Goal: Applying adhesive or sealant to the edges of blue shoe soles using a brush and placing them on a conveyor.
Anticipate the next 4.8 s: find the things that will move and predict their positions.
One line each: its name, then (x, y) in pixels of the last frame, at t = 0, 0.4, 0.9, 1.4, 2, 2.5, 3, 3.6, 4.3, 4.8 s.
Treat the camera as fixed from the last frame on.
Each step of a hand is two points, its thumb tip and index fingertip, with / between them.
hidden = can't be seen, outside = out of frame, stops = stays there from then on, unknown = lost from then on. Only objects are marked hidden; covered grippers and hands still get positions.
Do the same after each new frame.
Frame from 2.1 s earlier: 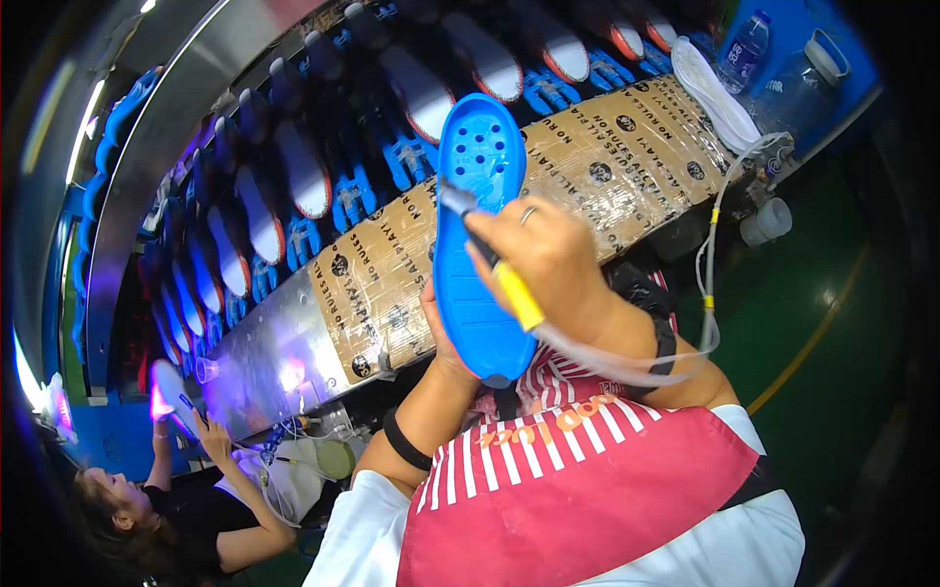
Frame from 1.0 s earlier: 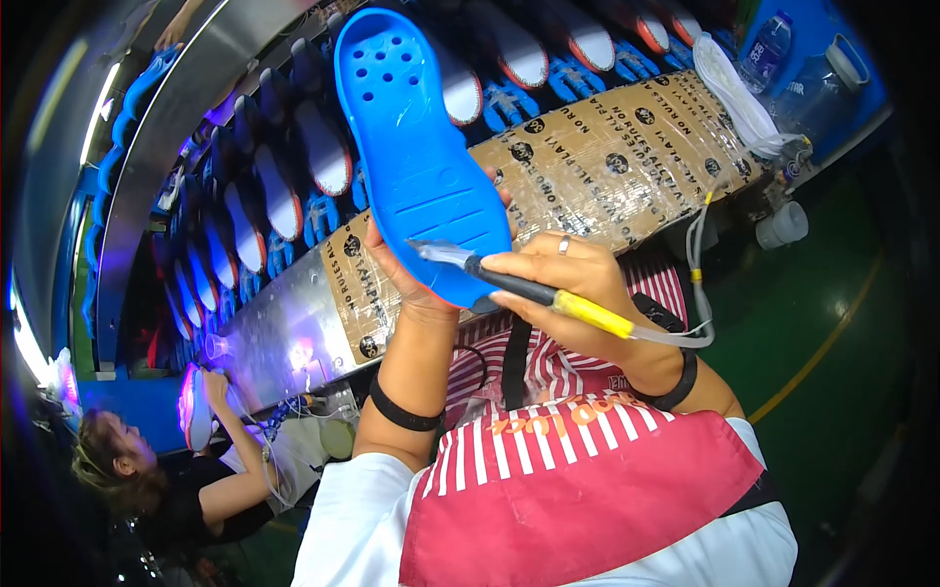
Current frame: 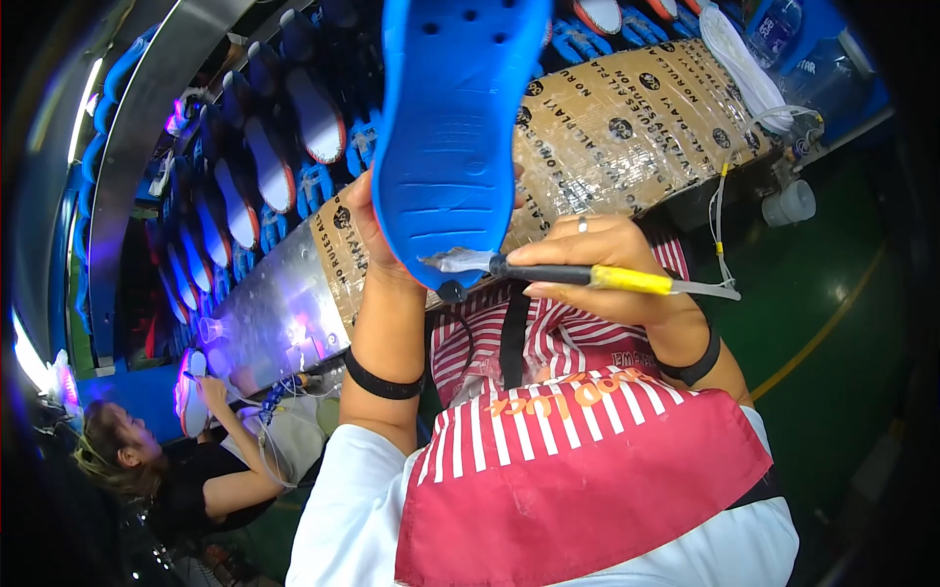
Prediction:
glue brush with yellow and black handle: (546, 273) (540, 302) (545, 331) (528, 314) (560, 251) (573, 237) (622, 212) (629, 220) (613, 205) (544, 182)
blue shoe sole: (452, 132) (549, 177) (526, 229) (480, 233) (504, 236) (448, 202) (315, 123) (181, 5) (150, 37) (150, 37)
left hand: (352, 174)/(454, 117) (433, 159)/(495, 154) (476, 177)/(498, 198) (427, 193)/(459, 210) (435, 229)/(480, 220) (377, 227)/(450, 203) (241, 240)/(299, 148) (133, 46)/(163, 44) (103, 143)/(83, 157) (83, 200)/(60, 220)
right hand: (535, 299)/(519, 262) (525, 320)/(511, 296) (537, 335)/(520, 327) (527, 321)/(504, 308) (544, 259)/(537, 241) (554, 248)/(553, 218) (611, 220)/(608, 199) (620, 225)/(615, 203) (614, 208)/(608, 193) (536, 182)/(539, 167)

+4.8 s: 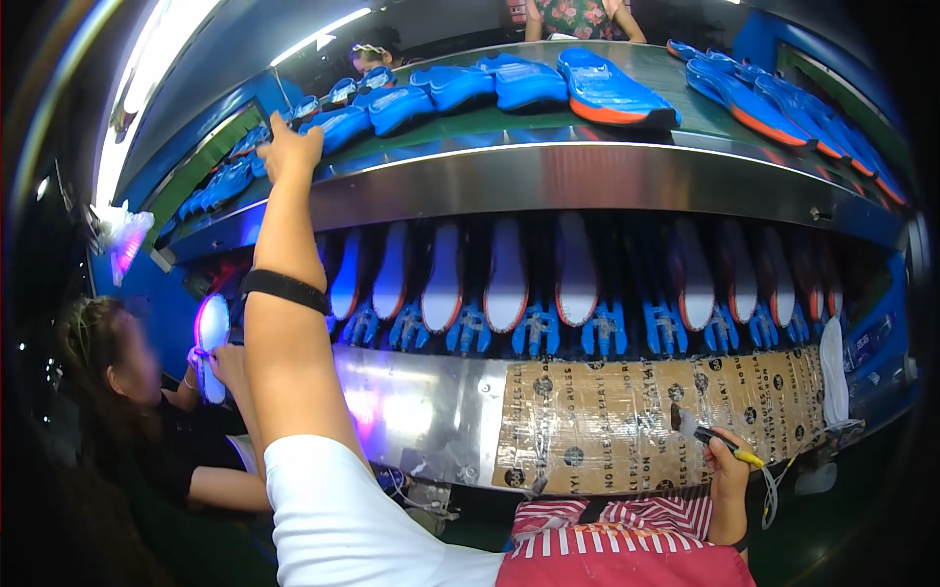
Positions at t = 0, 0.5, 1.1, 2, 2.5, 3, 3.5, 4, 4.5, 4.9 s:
glue brush with yellow and black handle: (715, 440) (697, 427) (698, 431) (739, 461) (755, 468) (766, 492) (767, 482) (764, 470) (744, 467) (756, 473)
blue shoe sole: (526, 81) (526, 81) (526, 81) (526, 81) (546, 75) (488, 78) (530, 77) (544, 79) (552, 84) (552, 84)
blue shoe sole: (455, 88) (455, 88) (455, 88) (455, 88) (478, 74) (444, 71) hidden hidden hidden hidden
blue shoe sole: (397, 107) (397, 107) (384, 94) (350, 113) hidden hidden hidden hidden hidden hidden
left hand: (314, 131)/(269, 114) (277, 158)/(263, 153) (447, 116)/(446, 79) (356, 141)/(357, 120) (565, 105)/(551, 74) (479, 102)/(466, 78) (549, 106)/(542, 86) (535, 111)/(538, 89) (576, 108)/(544, 59) (676, 118)/(618, 51)
right hand: (714, 440)/(714, 428) (695, 430)/(694, 419) (695, 436)/(693, 423) (735, 464)/(736, 450) (751, 473)/(752, 459) (762, 496)/(765, 481) (768, 485)/(766, 472) (765, 472)/(758, 462) (744, 470)/(738, 458) (755, 476)/(753, 462)

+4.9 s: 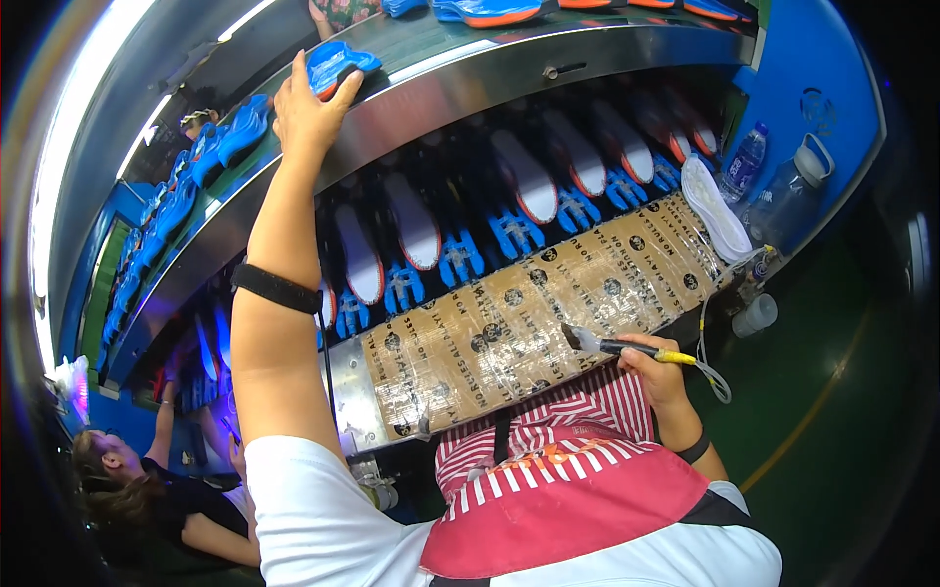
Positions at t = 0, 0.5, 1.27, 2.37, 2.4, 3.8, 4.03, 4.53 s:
glue brush with yellow and black handle: (627, 348) (640, 351) (640, 352) (557, 387) (557, 387) (541, 421) (550, 434) (535, 416)
blue shoe sole: hidden hidden (278, 181) (506, 332) (502, 332) (524, 322) (531, 348) (508, 362)
left hand: (358, 78)/(296, 55) (246, 149)/(233, 136) (270, 225)/(312, 175) (497, 367)/(536, 349) (493, 368)/(534, 348) (474, 335)/(500, 339) (500, 346)/(513, 359) (484, 352)/(489, 369)
right hand: (625, 351)/(618, 338) (638, 356)/(632, 343) (636, 357)/(629, 342) (539, 381)/(532, 362) (541, 384)/(534, 364) (536, 431)/(520, 419) (542, 441)/(525, 434) (536, 431)/(517, 421)

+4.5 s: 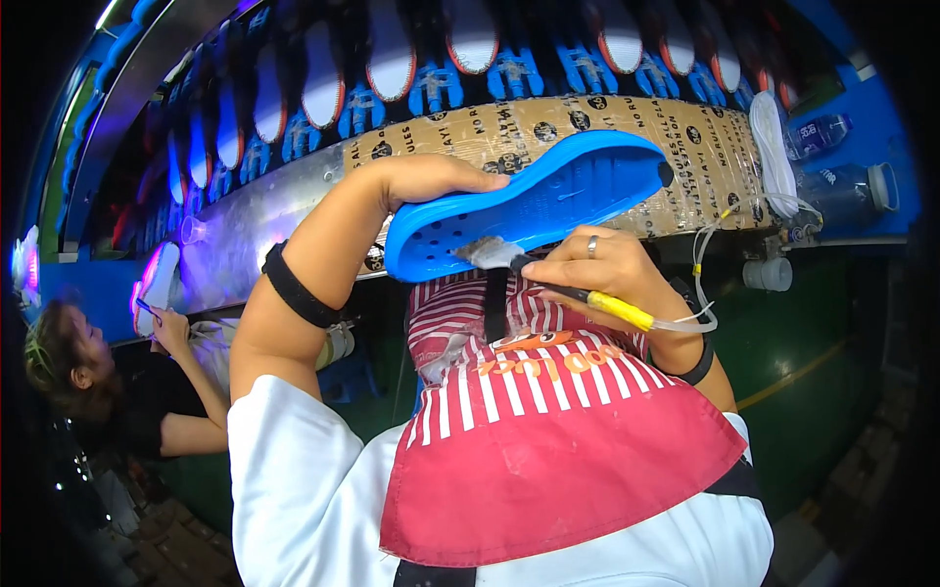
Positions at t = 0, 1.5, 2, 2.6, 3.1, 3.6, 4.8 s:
glue brush with yellow and black handle: (558, 283) (592, 205) (510, 232) (507, 238) (511, 290) (538, 298) (524, 316)
blue shoe sole: (529, 205) (490, 188) (474, 160) (449, 129) (417, 109) (401, 112) (518, 222)
left hand: (506, 183)/(499, 209) (427, 204)/(508, 191) (421, 199)/(478, 166) (378, 188)/(471, 139) (357, 176)/(450, 117) (333, 182)/(427, 113) (458, 168)/(493, 190)
right hand: (551, 303)/(535, 284) (568, 210)/(570, 184) (500, 214)/(498, 185) (488, 240)/(486, 211) (493, 307)/(478, 275) (514, 321)/(498, 286) (518, 334)/(503, 320)

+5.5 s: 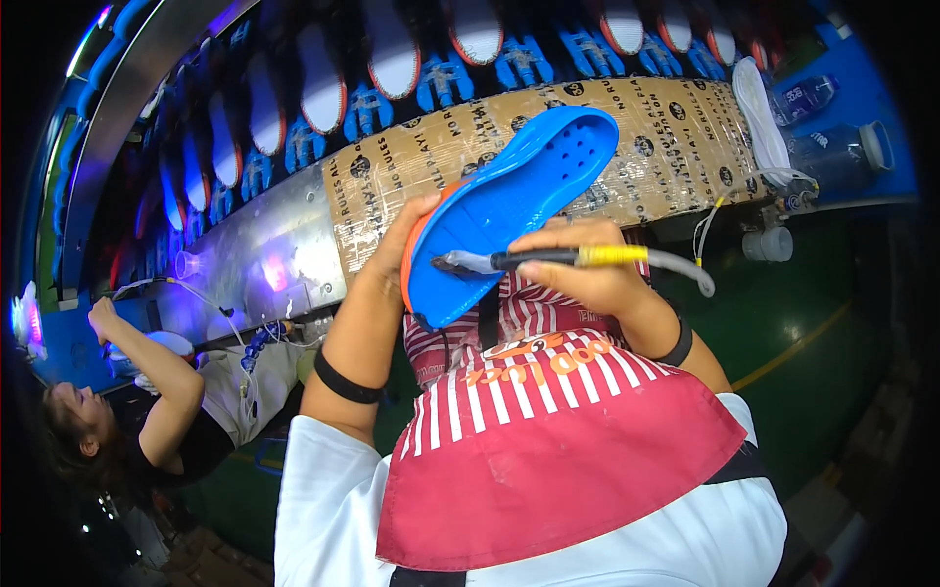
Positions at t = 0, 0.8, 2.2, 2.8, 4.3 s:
glue brush with yellow and black handle: (540, 258) (598, 203) (626, 245) (624, 254) (631, 207)
blue shoe sole: (507, 210) (458, 197) hidden hidden hidden
left hand: (434, 190)/(481, 186) (394, 224)/(469, 208) unknown
right hand: (527, 278)/(518, 253) (578, 213)/(576, 188) (612, 247)/(612, 230) (614, 259)/(614, 242) (622, 217)/(618, 183)

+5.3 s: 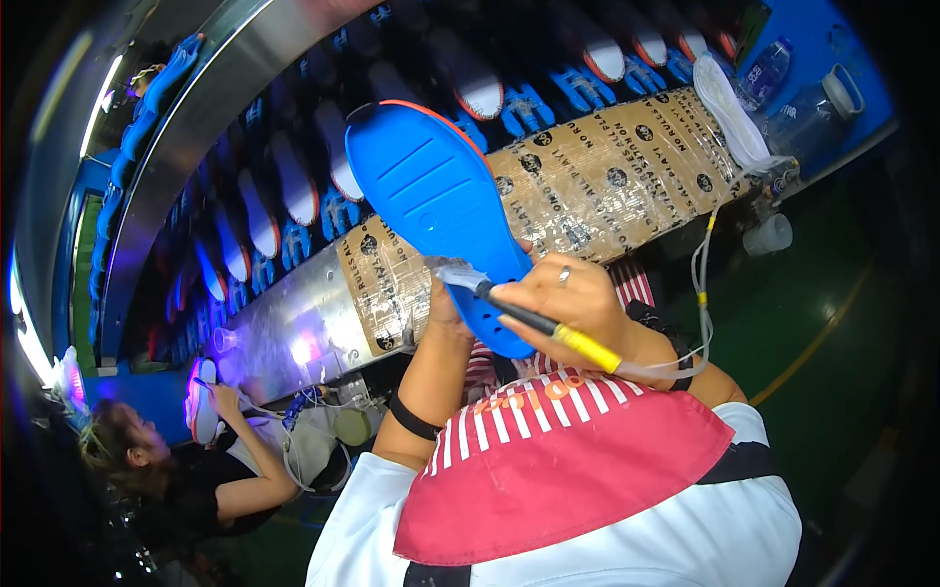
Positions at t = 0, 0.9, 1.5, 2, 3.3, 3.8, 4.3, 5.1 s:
glue brush with yellow and black handle: (526, 316) (539, 342) (544, 350) (536, 326) (523, 225) (496, 249) (477, 309) (505, 319)
blue shoe sole: (448, 227) (466, 193) (519, 270) (499, 271) (472, 239) (459, 222) (426, 203) (382, 191)
left hand: (428, 259)/(495, 219) (420, 219)/(475, 204) (515, 246)/(517, 263) (482, 245)/(486, 272) (420, 270)/(489, 241) (412, 264)/(465, 225) (381, 257)/(452, 200) (336, 257)/(407, 188)
right hand: (511, 318)/(506, 294) (529, 365)/(509, 344) (533, 361)/(513, 350) (533, 340)/(514, 330) (501, 231)/(499, 204) (473, 256)/(468, 232) (465, 316)/(455, 292) (498, 335)/(481, 307)

